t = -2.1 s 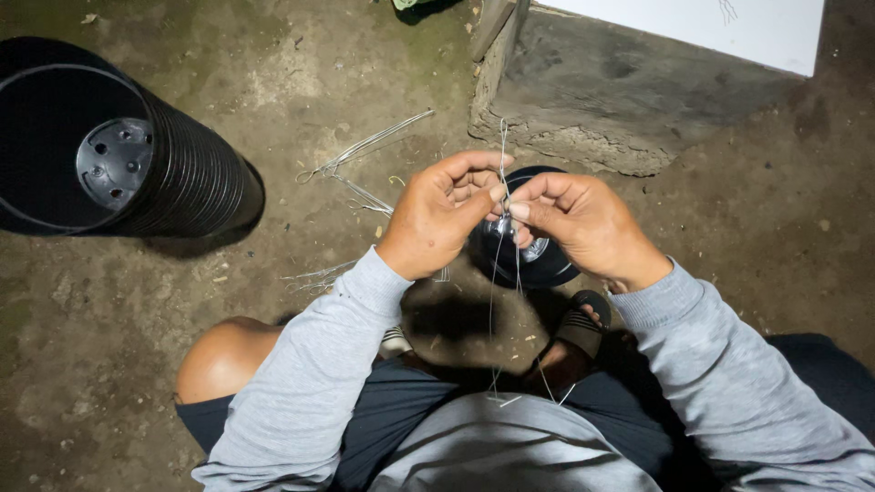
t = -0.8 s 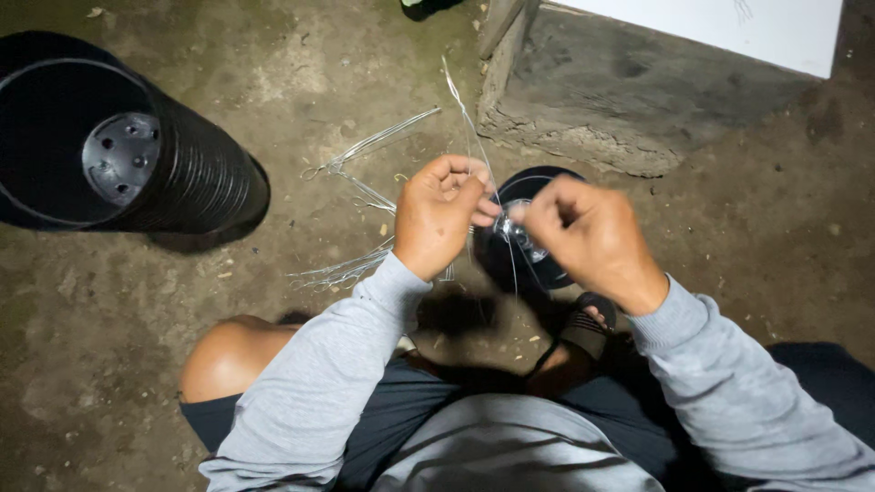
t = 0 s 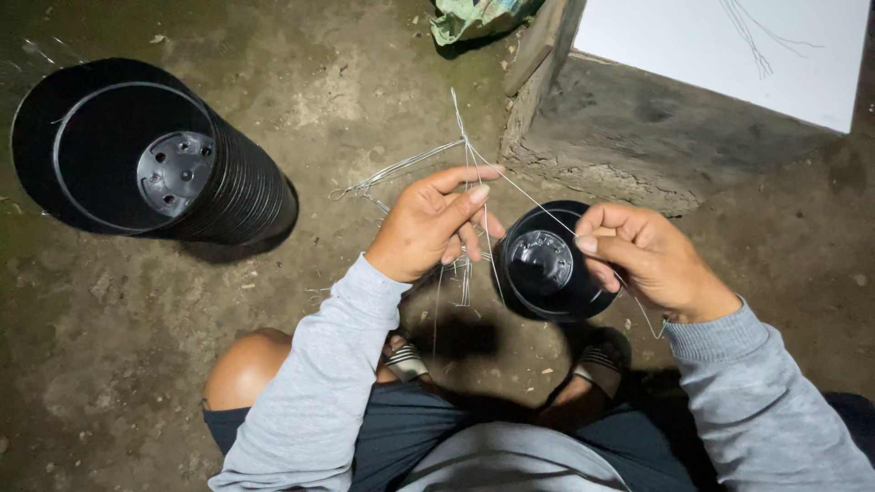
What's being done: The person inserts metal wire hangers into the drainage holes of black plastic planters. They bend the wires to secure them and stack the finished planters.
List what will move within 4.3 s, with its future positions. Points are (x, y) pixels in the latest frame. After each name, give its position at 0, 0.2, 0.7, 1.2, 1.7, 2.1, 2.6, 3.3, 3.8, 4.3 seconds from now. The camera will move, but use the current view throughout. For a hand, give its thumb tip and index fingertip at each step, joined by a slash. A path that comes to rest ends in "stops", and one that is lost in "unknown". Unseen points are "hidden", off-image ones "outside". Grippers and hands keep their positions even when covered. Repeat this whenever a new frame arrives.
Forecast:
three-strand metal wire hanger: (489, 205) (488, 204) (490, 218) (472, 198) (525, 196) (554, 222) (551, 233) (429, 199) (452, 198) (575, 205)
left hand: (480, 192)/(500, 173) (474, 188)/(498, 169) (477, 195)/(500, 176) (456, 178)/(464, 157) (511, 214)/(518, 191) (547, 238)/(549, 225) (544, 239)/(545, 231) (381, 131)/(379, 125) (398, 137)/(392, 130) (577, 249)/(578, 212)
right hand: (583, 240)/(581, 249) (577, 248)/(574, 255) (557, 243)/(554, 253) (544, 269)/(542, 275) (566, 219)/(565, 197) (568, 216)/(562, 210) (567, 229)/(573, 229) (528, 271)/(531, 247) (521, 271)/(527, 262) (599, 225)/(597, 219)

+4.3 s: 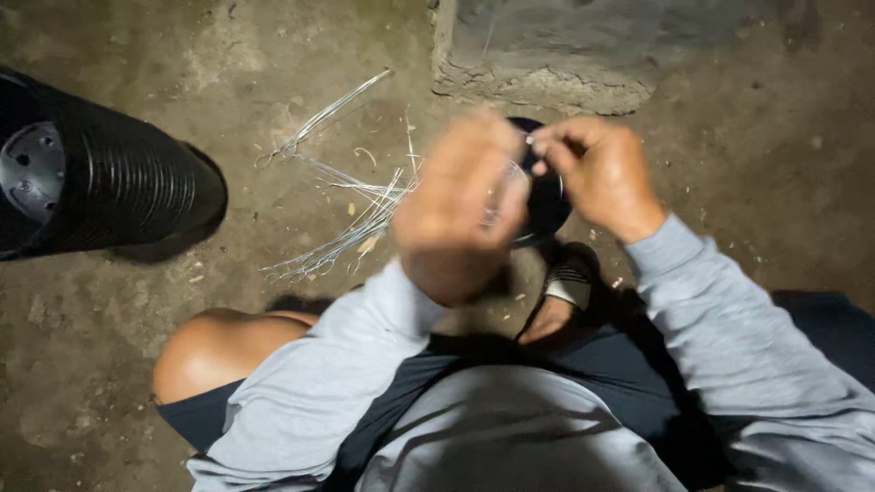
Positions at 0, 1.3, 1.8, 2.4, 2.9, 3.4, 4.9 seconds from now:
three-strand metal wire hanger: (506, 130) (577, 33) (526, 19) (522, 23) (523, 23) (491, 27) (467, 24)
black plastic planter: (517, 182) (515, 166) (495, 165) (485, 163) (488, 168) (473, 160) (475, 182)
left hand: (511, 182)/(502, 140) (509, 174)/(511, 163) (479, 160)/(482, 147) (485, 164)/(486, 155) (487, 167)/(487, 159) (499, 179)/(499, 163) (508, 189)/(505, 182)
right hand: (541, 146)/(537, 141) (564, 133)/(555, 126) (527, 148)/(524, 142) (522, 154)/(519, 149) (523, 154)/(521, 149) (520, 159)/(526, 141) (519, 201)/(520, 173)

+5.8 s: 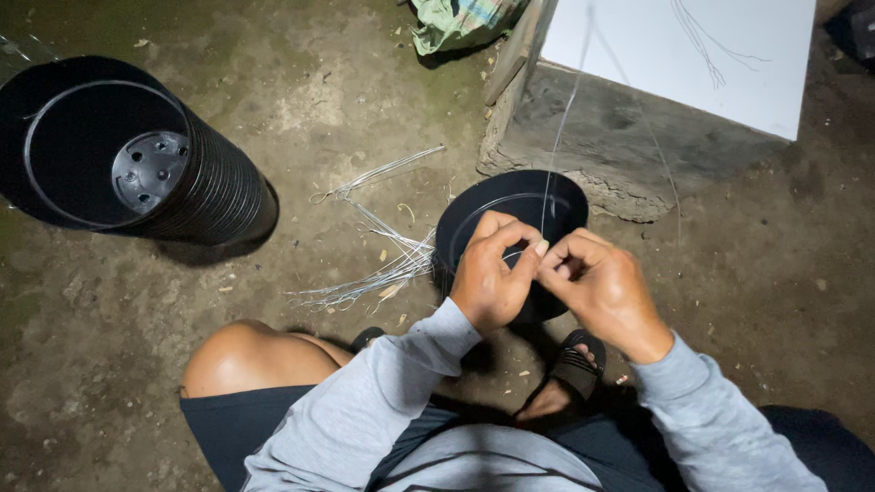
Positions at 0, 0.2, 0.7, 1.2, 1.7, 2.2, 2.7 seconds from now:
three-strand metal wire hanger: (567, 109) (591, 114) (561, 110) (582, 116) (569, 113) (546, 90) (502, 83)
black plastic planter: (511, 246) (515, 252) (511, 283) (519, 277) (503, 281) (509, 282) (470, 274)
left hand: (539, 248)/(537, 241) (546, 258)/(548, 250) (539, 255)/(540, 243) (549, 259)/(547, 252) (527, 237)/(520, 235) (490, 213)/(484, 216) (358, 145)/(380, 177)
right hand: (541, 270)/(554, 267) (545, 261)/(562, 257) (540, 280)/(542, 270) (543, 295)/(542, 288) (564, 250)/(582, 243) (620, 205)/(631, 213) (641, 215)/(644, 210)

